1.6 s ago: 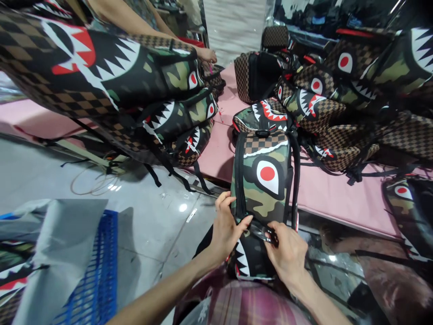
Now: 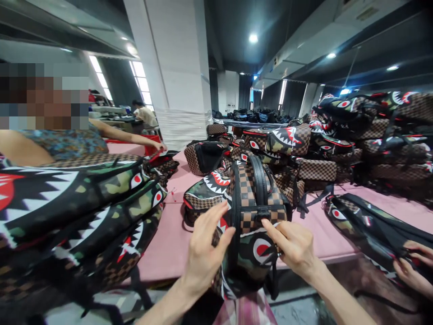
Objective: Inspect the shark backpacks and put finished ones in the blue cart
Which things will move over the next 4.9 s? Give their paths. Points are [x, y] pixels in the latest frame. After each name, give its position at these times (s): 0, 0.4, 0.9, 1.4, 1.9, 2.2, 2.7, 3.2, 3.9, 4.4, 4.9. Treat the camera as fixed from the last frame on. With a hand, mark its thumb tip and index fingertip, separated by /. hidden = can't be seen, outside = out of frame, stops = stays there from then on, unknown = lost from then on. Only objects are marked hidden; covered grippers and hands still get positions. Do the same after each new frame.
camo and checkered shark backpack: [252, 226] [256, 240] [234, 255] [239, 235] [237, 221] [230, 223] [232, 227] [235, 234] [233, 229] [229, 230] [237, 275]
small thread snips: [279, 249] [307, 235] [274, 206] [287, 194] [275, 187] [274, 179] [271, 164] [285, 173] [306, 186] [274, 205] [306, 197]
left hand: [232, 225]/[231, 206] [269, 175]/[269, 177] [245, 182]/[245, 201] [238, 174]/[229, 182] [267, 216]/[255, 192] [260, 224]/[248, 193] [255, 214]/[248, 192] [255, 267]/[238, 238] [241, 184]/[236, 189] [190, 203]/[193, 216] [209, 175]/[232, 185]
right hand: [281, 233]/[263, 220] [285, 216]/[277, 206] [269, 203]/[266, 202] [289, 194]/[286, 196] [284, 190]/[281, 190] [264, 169]/[260, 169] [253, 173]/[256, 178] [229, 179]/[242, 185] [284, 181]/[281, 192] [261, 206]/[272, 213] [281, 194]/[286, 203]

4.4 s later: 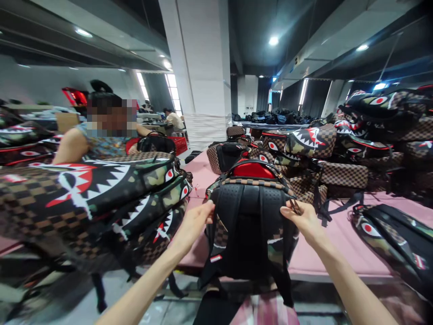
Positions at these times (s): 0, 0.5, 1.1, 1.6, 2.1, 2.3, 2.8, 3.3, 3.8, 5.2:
camo and checkered shark backpack: [249, 227] [258, 270] [250, 284] [249, 271] [251, 245] [252, 253] [258, 257] [263, 266] [262, 268] [249, 265]
small thread snips: [295, 208] [333, 201] [275, 266] [284, 216] [288, 212] [289, 213] [304, 233] [303, 237] [305, 239] [256, 264]
left hand: [215, 198]/[217, 211] [235, 173]/[254, 183] [234, 257]/[243, 262] [234, 213]/[232, 217] [251, 193]/[252, 186] [280, 203]/[282, 204] unknown
right hand: [281, 208]/[293, 216] [304, 196]/[309, 206] [265, 263]/[265, 267] [276, 219]/[278, 212] [281, 212]/[280, 208] [283, 216]/[283, 216] [298, 232]/[289, 236] [297, 237]/[287, 236] [297, 238]/[288, 239] [263, 255]/[254, 248]

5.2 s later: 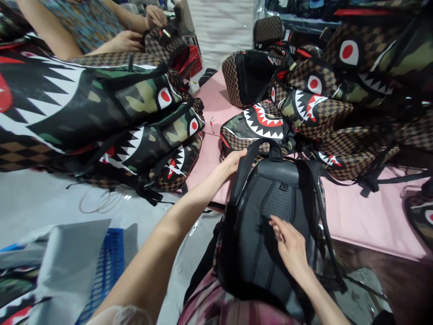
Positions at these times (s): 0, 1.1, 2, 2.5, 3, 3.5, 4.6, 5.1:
camo and checkered shark backpack: [269, 230] [274, 237] [274, 234] [271, 230] [273, 233] [278, 251] [270, 247] [269, 250]
small thread snips: [278, 233] [310, 232] [295, 188] [294, 187] [292, 186] [299, 256] [292, 231] [286, 230]
left hand: [245, 155]/[248, 151] [292, 185]/[290, 186] [277, 196]/[278, 197] [278, 194]/[280, 196] [275, 191]/[278, 189] [258, 234]/[262, 236] [257, 243]/[259, 244] [260, 244]/[261, 246]
right hand: [289, 227]/[279, 215] [305, 221]/[304, 228] [298, 192]/[299, 186] [287, 189]/[288, 191] [293, 188]/[293, 186] [301, 251]/[294, 249] [284, 232]/[283, 231] [283, 234]/[282, 233]

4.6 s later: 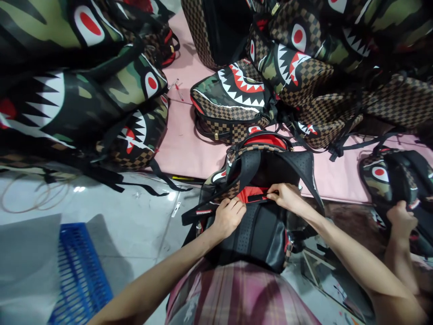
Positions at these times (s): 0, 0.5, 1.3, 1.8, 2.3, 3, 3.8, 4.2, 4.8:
camo and checkered shark backpack: [254, 209] [253, 211] [253, 215] [254, 214] [254, 210] [254, 210] [249, 198] [270, 200] [276, 200]
small thread snips: [273, 193] [267, 193] [273, 183] [277, 182] [266, 182] [263, 181] [268, 170] [289, 291] [236, 264]
left hand: [241, 207]/[243, 208] [244, 207]/[245, 209] [258, 189]/[256, 185] [255, 186]/[253, 186] [249, 177]/[246, 178] [249, 175]/[247, 177] [216, 255]/[218, 231] [244, 254]/[245, 230] [234, 245]/[241, 232]
right hand: [266, 195]/[265, 195] [265, 197]/[264, 196] [269, 187]/[268, 187] [271, 186]/[270, 186] [262, 185]/[263, 186] [260, 182]/[260, 184] [265, 174]/[262, 177] [287, 281]/[285, 267] [238, 266]/[245, 249]

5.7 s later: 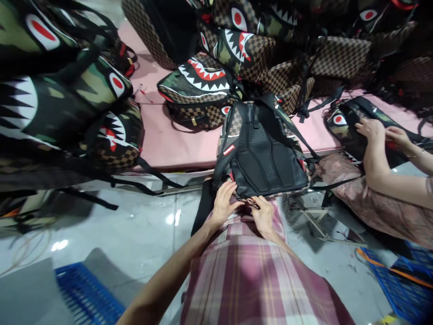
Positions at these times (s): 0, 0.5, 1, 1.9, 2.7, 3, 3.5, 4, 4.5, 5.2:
small thread snips: [252, 204] [238, 207] [299, 199] [243, 173] [257, 170] [256, 170] [252, 179] [252, 177] [250, 178] [247, 179]
left hand: [243, 202]/[237, 186] [238, 200]/[237, 188] [237, 202]/[239, 196] [233, 177]/[236, 180] [196, 175]/[196, 181] [235, 183]/[233, 178] [236, 179]/[237, 183] [242, 181]/[243, 181] [236, 181]/[239, 181] [236, 181]/[239, 185]
right hand: [254, 202]/[247, 199] [241, 204]/[240, 202] [300, 201]/[298, 194] [247, 172]/[250, 175] [258, 171]/[257, 168] [258, 172]/[257, 170] [254, 178]/[253, 177] [256, 175]/[256, 174] [254, 177]/[254, 177] [250, 179]/[252, 181]

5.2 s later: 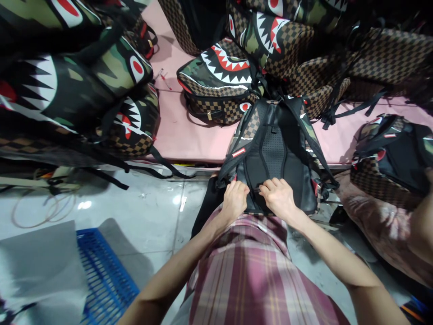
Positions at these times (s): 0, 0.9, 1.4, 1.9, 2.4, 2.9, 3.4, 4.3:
camo and checkered shark backpack: [272, 157] [271, 157] [272, 160] [276, 164] [262, 192] [274, 195] [274, 191] [279, 188]
small thread snips: [258, 190] [256, 192] [257, 206] [271, 203] [335, 219] [330, 218] [323, 200] [328, 203]
left hand: [245, 190]/[248, 194] [244, 189]/[246, 195] [250, 184]/[267, 179] unknown
right hand: [261, 191]/[263, 192] [262, 191]/[263, 193] [259, 205]/[260, 190] [276, 204]/[270, 180] [313, 221]/[308, 202] [317, 220]/[310, 204] [320, 211]/[308, 201] [333, 212]/[322, 207]

